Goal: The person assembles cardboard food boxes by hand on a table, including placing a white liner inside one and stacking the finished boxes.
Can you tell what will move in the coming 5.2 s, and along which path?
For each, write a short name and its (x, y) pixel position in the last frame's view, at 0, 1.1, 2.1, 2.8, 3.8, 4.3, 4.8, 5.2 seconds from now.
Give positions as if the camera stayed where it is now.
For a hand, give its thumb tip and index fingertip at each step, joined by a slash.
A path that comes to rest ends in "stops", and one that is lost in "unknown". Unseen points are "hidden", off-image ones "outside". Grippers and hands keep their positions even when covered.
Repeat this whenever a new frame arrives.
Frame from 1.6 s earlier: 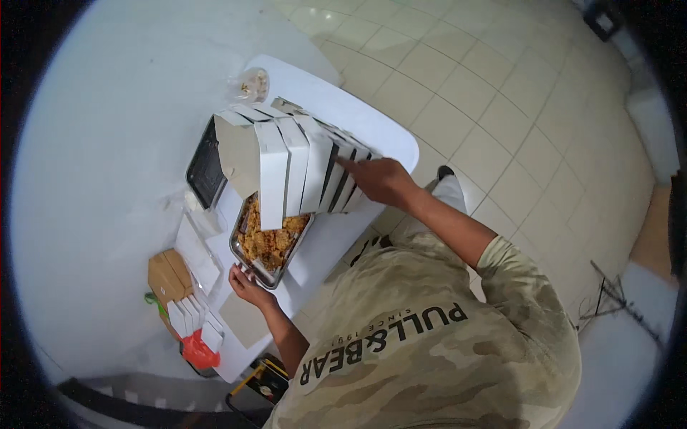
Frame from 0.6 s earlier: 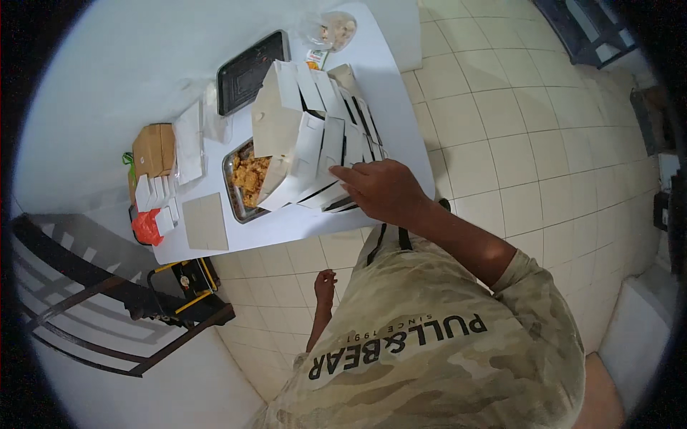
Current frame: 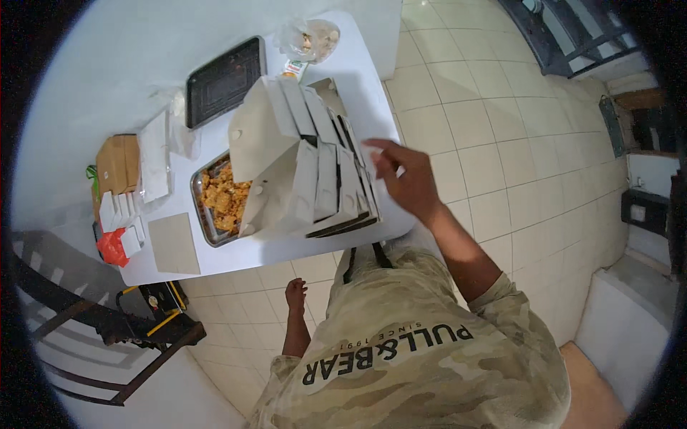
stack of flat cardboard box blanks: (174, 243) (174, 243) (174, 243) (174, 243) (131, 260) (110, 282) (111, 285) (113, 290)
left hand: (299, 282)/(300, 280) (281, 298)/(276, 294) (297, 356)/(297, 352) (198, 284)/(197, 282) (134, 268)/(135, 251) (102, 287)/(103, 263) (110, 288)/(103, 268) (113, 294)/(106, 274)
right hand: (373, 156)/(367, 146) (327, 113)/(329, 98) (403, 265)/(405, 265) (218, 246)/(224, 234) (154, 276)/(140, 258) (127, 280)/(118, 267) (126, 284)/(117, 271) (128, 288)/(120, 276)

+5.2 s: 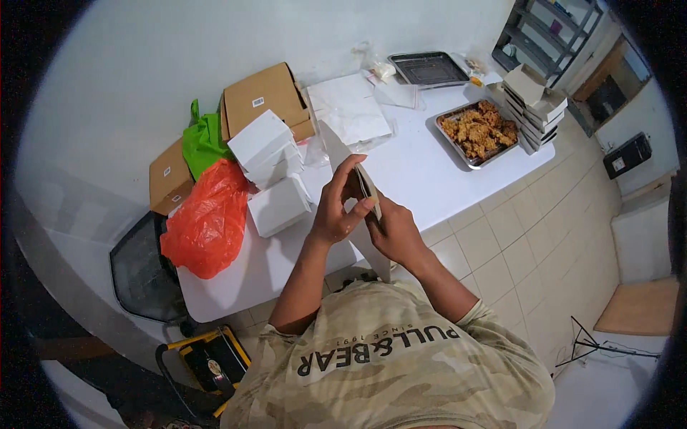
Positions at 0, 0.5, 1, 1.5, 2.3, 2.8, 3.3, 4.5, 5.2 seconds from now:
stack of flat cardboard box blanks: (362, 198) (360, 208) (355, 210) (354, 205) (425, 198) (514, 151) (452, 139) (447, 154) (448, 158)
flat cardboard box blank: hidden hidden hidden hidden (276, 187) (377, 191) (371, 225) stops
left hand: (374, 200)/(360, 157) (373, 211)/(360, 166) (358, 217)/(344, 165) (349, 202)/(339, 172) (204, 226)/(208, 208) (315, 220)/(317, 216) (329, 242)/(318, 242) (440, 134)/(440, 110) (439, 132)/(434, 128)
right hand: (370, 217)/(368, 183) (370, 230)/(367, 191) (364, 231)/(358, 193) (360, 230)/(358, 192) (468, 171)/(470, 163) (557, 170)/(561, 161) (466, 132)/(465, 105) (436, 139)/(445, 109) (451, 137)/(437, 108)

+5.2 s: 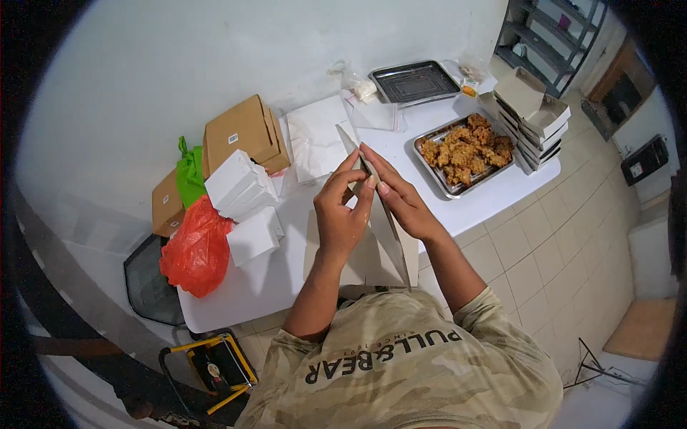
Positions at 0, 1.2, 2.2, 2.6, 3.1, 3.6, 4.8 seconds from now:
stack of flat cardboard box blanks: (383, 209) (377, 209) (412, 187) (432, 197) (426, 192) (386, 211) (403, 228)
flat cardboard box blank: hidden hidden (304, 211) (300, 80) (340, 148) stops
left hand: (369, 181)/(366, 176) (357, 186)/(356, 169) (261, 203)/(270, 192) (230, 134)/(238, 122) (308, 185)/(312, 182) (396, 208)/(381, 173) (391, 211)/(399, 188)
right hand: (380, 187)/(367, 154) (381, 183)/(367, 157) (448, 164)/(463, 136) (469, 187)/(472, 175) (457, 202)/(458, 182) (396, 220)/(388, 176) (427, 228)/(436, 185)

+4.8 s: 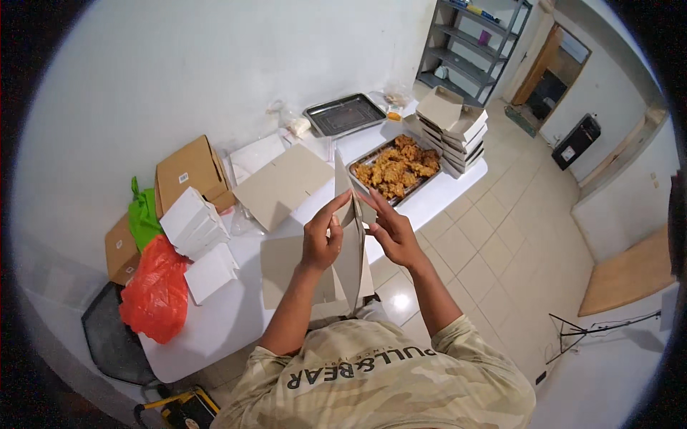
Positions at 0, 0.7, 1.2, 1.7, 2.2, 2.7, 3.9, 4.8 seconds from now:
stack of flat cardboard box blanks: (351, 231) (372, 211) (378, 204) (360, 214) (346, 217) (345, 219) (327, 236) (368, 195)
flat cardboard box blank: hidden hidden hidden (303, 241) (278, 255) (243, 335) (224, 330) (224, 330)
left hand: (338, 218)/(341, 197) (366, 216)/(362, 196) (354, 218)/(347, 208) (290, 250)/(281, 241) (283, 269)/(266, 265) (215, 388)/(214, 380) (316, 246)/(300, 222) (372, 199)/(361, 180)
right hand: (371, 228)/(372, 189) (387, 203)/(382, 181) (406, 199)/(403, 178) (390, 196)/(388, 177) (383, 197)/(379, 182) (382, 183)/(379, 163) (345, 212)/(345, 188) (383, 202)/(372, 184)

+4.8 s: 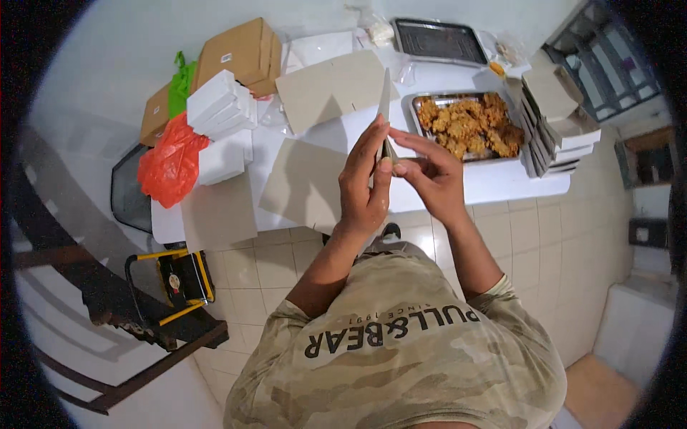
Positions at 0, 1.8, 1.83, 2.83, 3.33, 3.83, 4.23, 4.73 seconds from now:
stack of flat cardboard box blanks: (383, 150) (321, 158) (321, 158) (314, 155) (322, 156) (323, 160) stops
left hand: (385, 159)/(384, 126) (265, 139)/(268, 115) (262, 138)/(266, 113) (322, 137)/(318, 118) (318, 132)/(322, 113) (323, 136)/(327, 113) (326, 138)/(328, 117) (320, 138)/(326, 117)
right hand: (400, 168)/(398, 138) (388, 156)/(392, 150) (390, 156)/(392, 151) (327, 156)/(333, 136) (337, 146)/(343, 129) stops

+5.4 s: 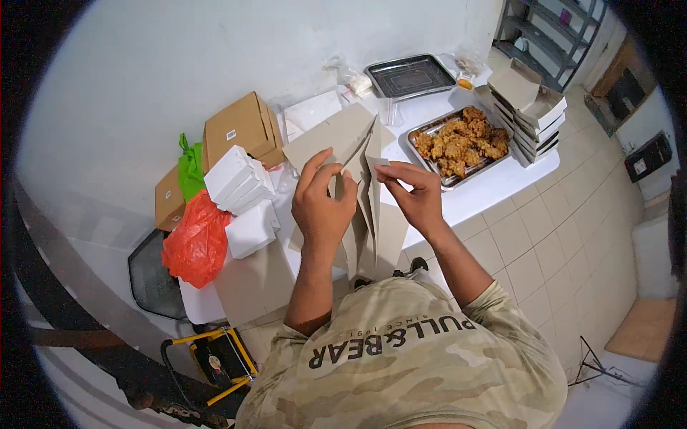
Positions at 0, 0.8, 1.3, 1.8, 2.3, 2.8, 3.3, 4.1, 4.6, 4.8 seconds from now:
stack of flat cardboard box blanks: (360, 204) (356, 199) (316, 227) (324, 224) (322, 213) (349, 195) (381, 191) (369, 207) (355, 194) (348, 193)
flat cardboard box blank: (375, 193) (388, 184) (422, 171) (179, 124) (216, 155) (231, 145) stops
flat cardboard box blank: hidden hidden hidden hidden hidden hidden hidden hidden (391, 186) (408, 185)
left hand: (344, 176)/(342, 171) (346, 195)/(351, 183) (268, 239)/(246, 230) (319, 259)/(320, 259) (327, 256)/(320, 248) (346, 200)/(323, 162) (384, 180)/(377, 150) (366, 197)/(359, 166) (349, 196)/(337, 178) (323, 194)/(317, 192)
right hand: (385, 181)/(379, 166) (388, 197)/(392, 160) (445, 167)/(447, 161) (216, 118)/(186, 120) (264, 138)/(246, 130) (355, 208)/(353, 166) (387, 188)/(384, 152) (389, 193)/(371, 179) (401, 180)/(407, 153) (440, 166)/(436, 152)

